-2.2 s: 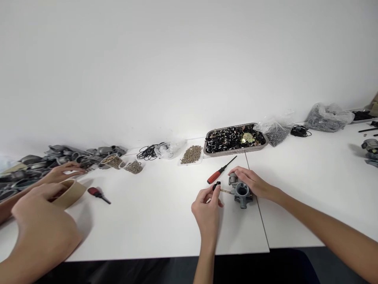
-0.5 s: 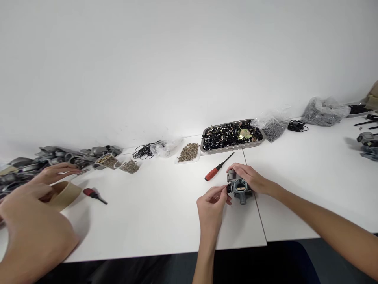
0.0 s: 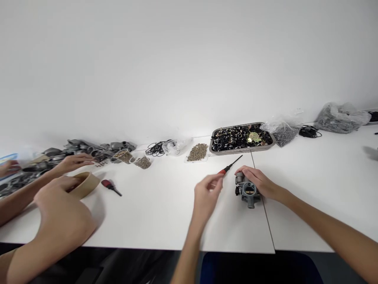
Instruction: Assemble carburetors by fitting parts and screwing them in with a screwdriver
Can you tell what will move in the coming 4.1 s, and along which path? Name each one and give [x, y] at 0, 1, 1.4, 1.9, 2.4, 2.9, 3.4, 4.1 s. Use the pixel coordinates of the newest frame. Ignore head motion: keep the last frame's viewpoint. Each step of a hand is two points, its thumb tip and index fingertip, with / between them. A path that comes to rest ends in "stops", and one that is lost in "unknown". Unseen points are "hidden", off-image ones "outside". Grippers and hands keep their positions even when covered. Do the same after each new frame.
red-handled screwdriver: [224, 171] [164, 152] [157, 156] [161, 154] stops
round brass valve plate: hidden hidden hidden hidden [256, 135] [246, 141] [248, 175] [249, 189]
left hand: [223, 177]/[225, 176] [158, 144]/[160, 146] [150, 150]/[149, 153] [155, 149]/[153, 152] stops
right hand: [242, 168]/[236, 176] [242, 163]/[240, 166] [263, 103]/[262, 106] [256, 135]/[257, 134] [254, 134]/[256, 135] [246, 143]/[244, 143] [244, 176]/[247, 177] [247, 185]/[247, 194]

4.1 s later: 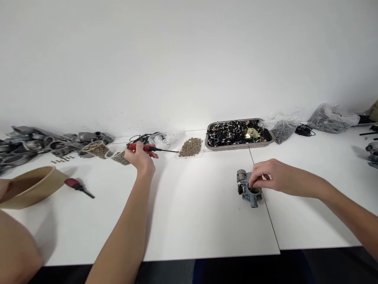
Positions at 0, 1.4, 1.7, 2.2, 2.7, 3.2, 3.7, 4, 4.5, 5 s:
red-handled screwdriver: [148, 148] [144, 144] [151, 140] [206, 150] [208, 150] [212, 141] [227, 128] [240, 142] [244, 147] [255, 150]
left hand: [143, 145]/[138, 144] [137, 135]/[135, 141] [145, 132]/[146, 136] [202, 143]/[203, 146] [203, 143]/[204, 146] [212, 135]/[211, 137] [231, 117]/[232, 122] [248, 136]/[247, 139] [254, 145]/[254, 144] [259, 151]/[271, 138]
right hand: [254, 184]/[253, 193] [238, 159]/[233, 159] [242, 157]/[241, 161] [237, 168]/[236, 163] [237, 166]/[238, 166] [241, 166]/[241, 164] [258, 208]/[232, 184] [252, 205]/[234, 191] stops

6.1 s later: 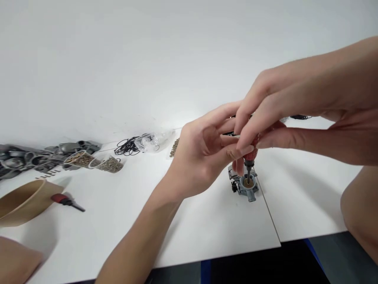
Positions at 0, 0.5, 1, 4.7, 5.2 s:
red-handled screwdriver: [249, 156] [248, 145] [248, 147] [249, 147] [251, 149]
left hand: [258, 153]/[266, 140] [266, 149]/[262, 115] [271, 152]/[255, 113] [267, 157]/[263, 125] [275, 158]/[266, 142]

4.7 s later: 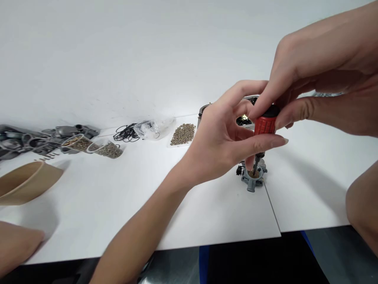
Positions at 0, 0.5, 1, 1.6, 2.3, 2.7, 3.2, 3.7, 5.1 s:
red-handled screwdriver: [263, 133] [265, 134] [258, 133] [255, 137] [252, 133] [264, 153] [260, 159] [259, 143] [202, 156]
grey metal carburetor: [253, 174] [253, 174] [253, 174] [257, 173] [257, 171] [257, 172] [257, 171] [257, 171] outside
left hand: [285, 145]/[284, 106] [294, 145]/[285, 127] [304, 143]/[257, 126] [280, 151]/[273, 128] [286, 121]/[270, 129] [289, 95]/[253, 152] [264, 93]/[258, 136] [286, 88]/[257, 130] unknown

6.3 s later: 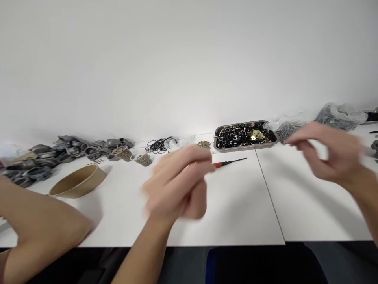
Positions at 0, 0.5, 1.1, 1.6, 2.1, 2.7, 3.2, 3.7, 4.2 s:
brass shaft with black lever: hidden hidden hidden hidden hidden [223, 128] [240, 170] [236, 168] [238, 168]
left hand: [204, 165]/[213, 171] [218, 160]/[220, 160] [221, 164]/[223, 163] [221, 164]/[223, 163] [221, 165]/[223, 163] [221, 159]/[221, 160] [244, 172]/[241, 160] [238, 164]/[229, 165] [241, 165]/[231, 166]
right hand: [290, 146]/[279, 147] [270, 159]/[260, 159] [266, 162]/[258, 164] [247, 142]/[242, 138] [221, 135]/[221, 133] [225, 126]/[226, 128] [236, 162]/[240, 164] [240, 161]/[239, 163] [237, 169]/[240, 174]

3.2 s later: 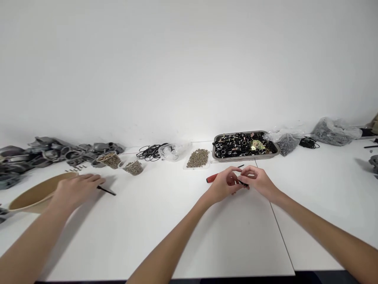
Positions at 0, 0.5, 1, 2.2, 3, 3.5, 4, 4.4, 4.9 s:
brass shaft with black lever: [242, 183] [237, 181] [239, 180] [248, 172] stops
grey metal carburetor: hidden hidden hidden [145, 172] [149, 169] [235, 190] [244, 195] stops
left hand: [247, 185]/[243, 172] [240, 177]/[229, 177] [243, 177]/[232, 178] [220, 159]/[218, 163] [161, 160]/[156, 160] [238, 183]/[238, 169] [224, 159]/[226, 163] [226, 162]/[226, 166] [227, 166]/[227, 168]
right hand: [238, 174]/[241, 176] [241, 173]/[241, 175] [238, 182]/[241, 188] [250, 171]/[253, 176] [250, 169]/[253, 176] [239, 193]/[232, 175] [238, 200]/[242, 192] [252, 154]/[253, 156] [258, 150]/[253, 148]

